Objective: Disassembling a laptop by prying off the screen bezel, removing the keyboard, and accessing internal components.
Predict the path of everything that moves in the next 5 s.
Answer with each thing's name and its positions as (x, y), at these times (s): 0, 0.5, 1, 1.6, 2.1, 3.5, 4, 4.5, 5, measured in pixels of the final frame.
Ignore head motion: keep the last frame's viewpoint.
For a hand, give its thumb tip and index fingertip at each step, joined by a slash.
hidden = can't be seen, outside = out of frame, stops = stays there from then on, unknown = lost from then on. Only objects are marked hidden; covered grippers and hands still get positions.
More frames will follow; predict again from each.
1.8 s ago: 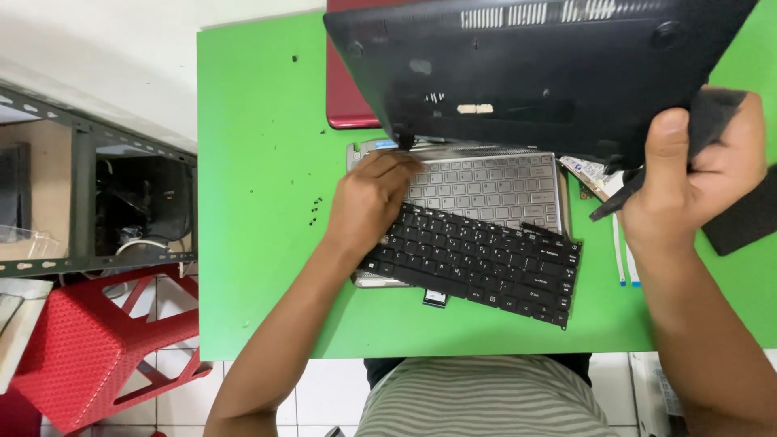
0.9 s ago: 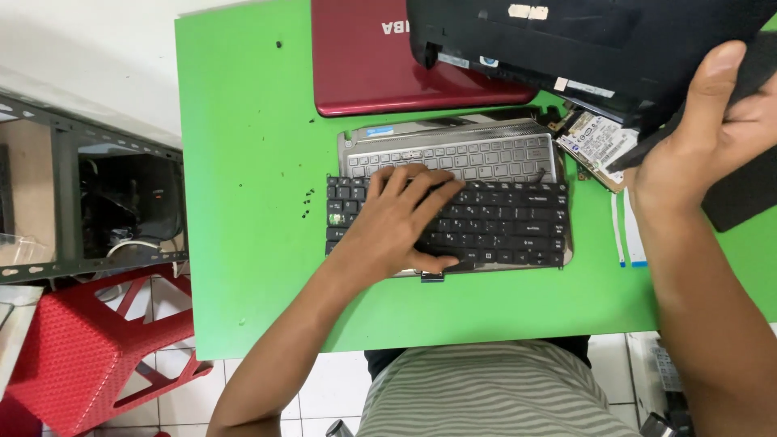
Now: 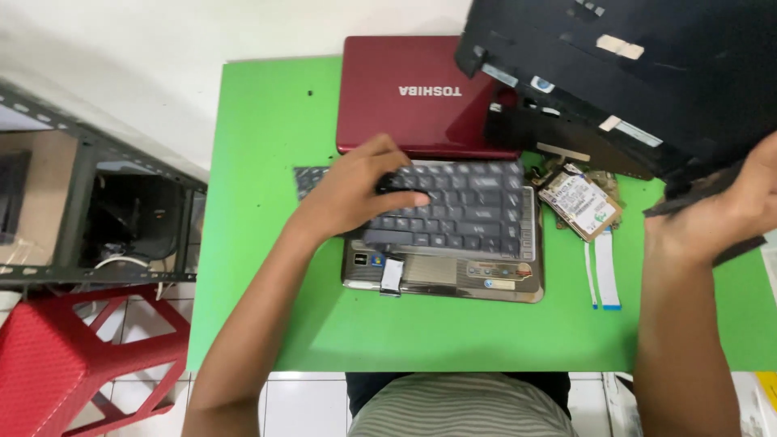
black laptop shell with screen bezel: (631, 79) (603, 102) (690, 74) (592, 85) (596, 88) (609, 91) (599, 86) (575, 90) (452, 214)
loose black keyboard: (413, 209) (398, 231) (435, 117) (394, 112) stops
small black plastic strip: (526, 206) (526, 206) (526, 206) (526, 206) (526, 218) (449, 126) hidden hidden hidden
silver laptop base with keyboard: (443, 261) (443, 261) (443, 261) (443, 261) (443, 261) (443, 261) (452, 229) (442, 236) (542, 257)
dark gray cloth scrap: (698, 194) (672, 197) (750, 201) (687, 214) (687, 206) (697, 196) (765, 154) (735, 157) (573, 277)
left hand: (426, 201)/(407, 180) (382, 237)/(338, 224) (458, 113)/(439, 103) (417, 168)/(437, 162) (492, 226)/(497, 242) (418, 180)/(432, 182) (455, 184)/(455, 156) (449, 211)/(430, 170) (368, 190)/(377, 177)
right hand: (774, 135)/outside (725, 152)/(711, 108) outside (770, 151)/outside (742, 151)/(737, 101) (762, 142)/outside (741, 141)/outside (714, 146)/(765, 95) (559, 271)/(558, 266)

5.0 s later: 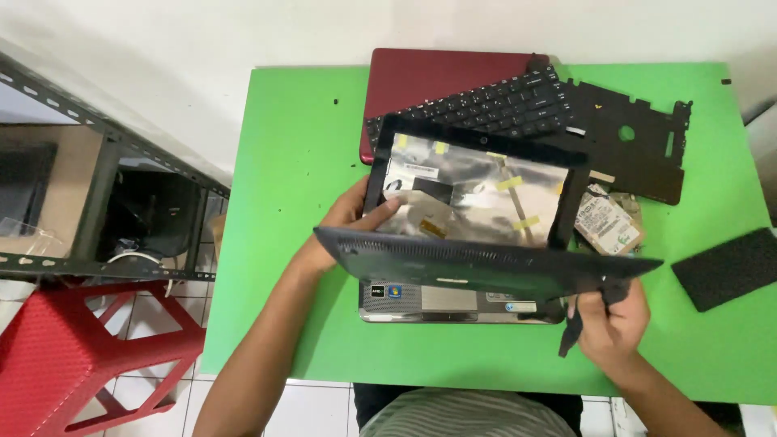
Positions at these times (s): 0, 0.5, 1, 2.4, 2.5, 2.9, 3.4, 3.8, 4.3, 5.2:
black laptop shell with screen bezel: (480, 231) (461, 232) (465, 249) (464, 226) (466, 218) (471, 205) (469, 206) (466, 208) (469, 203) (478, 203)
dark gray cloth scrap: (601, 301) (573, 286) (580, 291) (554, 143) (551, 115) (538, 66) (541, 86) (528, 98) (529, 93) (512, 227)
left hand: (397, 203)/(404, 190) (367, 181)/(372, 167) (381, 199)/(376, 207) (369, 201)/(359, 173) (367, 203)/(358, 173) (362, 199)/(368, 174) (374, 201)/(373, 171) (383, 208)/(380, 167) (387, 205)/(383, 164) (418, 186)/(422, 180)
right hand: (587, 294)/(585, 289) (548, 302)/(552, 268) (569, 288)/(548, 273) (530, 132)/(531, 122) (526, 124)/(533, 93) (513, 89)/(534, 74) (513, 99)/(527, 71) (499, 96)/(509, 72) (487, 89)/(504, 69) (497, 226)/(487, 206)

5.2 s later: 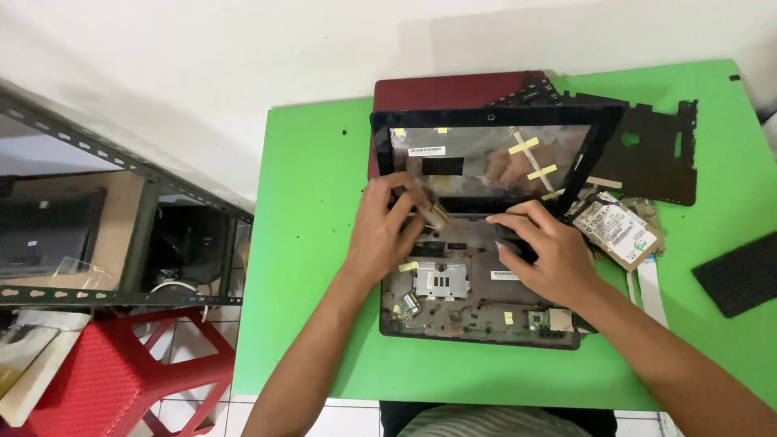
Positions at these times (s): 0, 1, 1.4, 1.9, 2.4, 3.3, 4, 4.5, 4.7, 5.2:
dark gray cloth scrap: (516, 243) (511, 241) (510, 242) (510, 245) (507, 245) (508, 246) (503, 245) (503, 243) (521, 227) (485, 278)
left hand: (422, 209)/(424, 203) (395, 212)/(386, 178) (417, 206)/(414, 184) (434, 212)/(435, 187) (468, 249)/(444, 204) (428, 219)/(428, 194) (436, 228)/(429, 206) (437, 225)/(430, 208) (430, 216)/(424, 205) (420, 212)/(395, 188)
right hand: (502, 243)/(491, 224) (500, 242)/(487, 224) (498, 243)/(484, 225) (495, 244)/(486, 226) (493, 245)/(483, 226) (493, 247)/(484, 229) (491, 248)/(484, 222) (491, 248)/(490, 221) (508, 232)/(516, 202) (480, 284)/(478, 286)

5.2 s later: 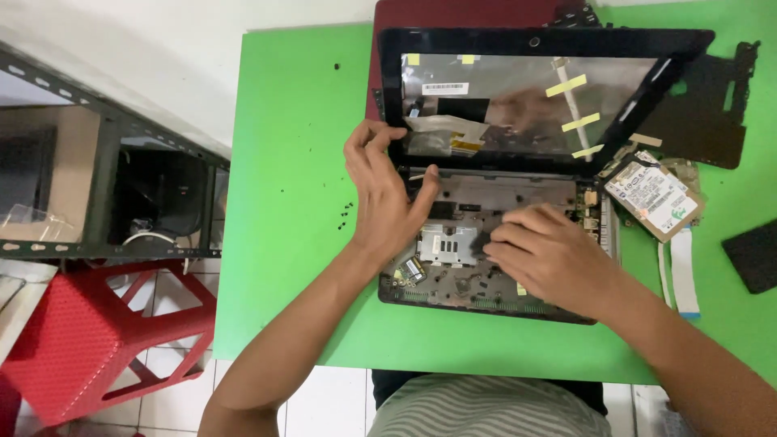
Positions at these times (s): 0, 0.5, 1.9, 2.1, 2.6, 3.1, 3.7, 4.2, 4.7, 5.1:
dark gray cloth scrap: (500, 246) (494, 249) (473, 287) (470, 285) (477, 280) (469, 296) (499, 262) (475, 263) (452, 282) (464, 282)
right hand: (494, 253)/(492, 255) (488, 267)/(473, 255) (464, 305)/(476, 303) (465, 303)/(477, 301) (468, 301)/(462, 288) (468, 313)/(462, 303) (496, 280)/(484, 263) (479, 281)/(471, 267) (452, 287)/(450, 277) (478, 298)/(465, 293)

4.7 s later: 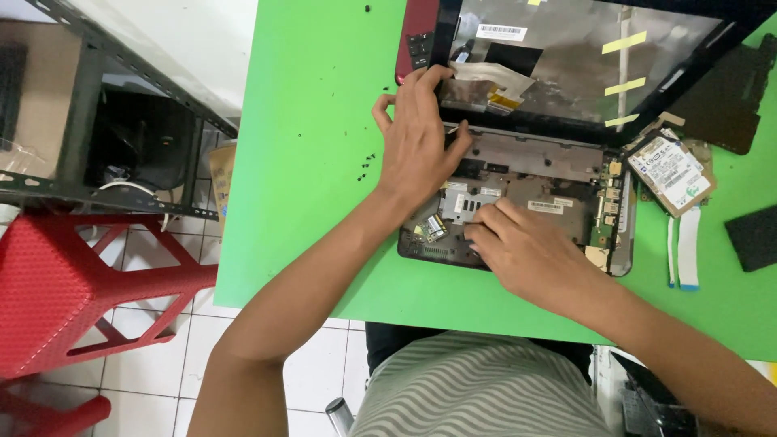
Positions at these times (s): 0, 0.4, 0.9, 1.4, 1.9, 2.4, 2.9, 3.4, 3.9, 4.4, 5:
dark gray cloth scrap: (476, 238) (487, 240) (527, 234) (518, 233) (510, 235) (489, 239) (476, 231) (463, 236) (457, 237) (468, 232) (464, 231)
right hand: (476, 243)/(474, 234) (500, 256)/(486, 251) (533, 239)/(514, 228) (508, 246)/(503, 239) (496, 243)/(492, 234) (485, 248)/(479, 243) (472, 235)/(469, 228) (461, 239)/(458, 239) (452, 248)/(450, 245) (480, 231)/(463, 220) (445, 246)/(447, 221)

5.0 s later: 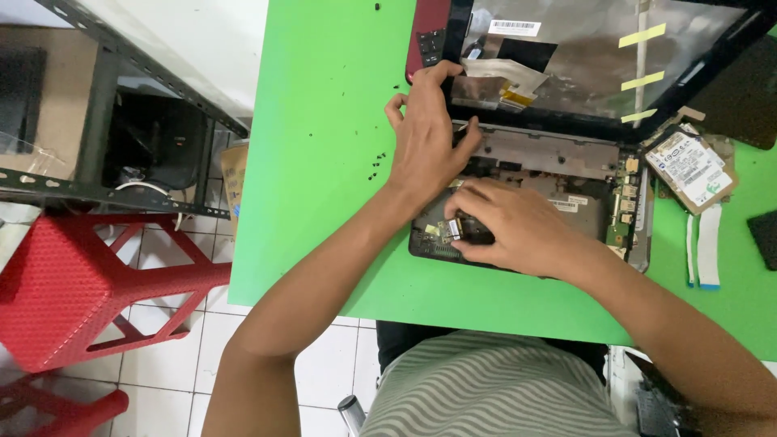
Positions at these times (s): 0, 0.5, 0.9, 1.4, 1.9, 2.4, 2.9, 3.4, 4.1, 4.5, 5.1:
dark gray cloth scrap: (475, 229) (466, 208) (557, 253) (522, 232) (519, 215) (510, 227) (510, 231) (509, 228) (483, 253) (494, 238) (469, 270)
right hand: (455, 244)/(457, 220) (437, 235)/(464, 198) (539, 221)/(535, 165) (536, 260)/(516, 229) (536, 224)/(520, 209) (515, 243)/(500, 229) (527, 236)/(501, 228) (521, 237)/(498, 223) (500, 250)/(484, 251) (506, 247)/(482, 235) (483, 263)/(472, 267)

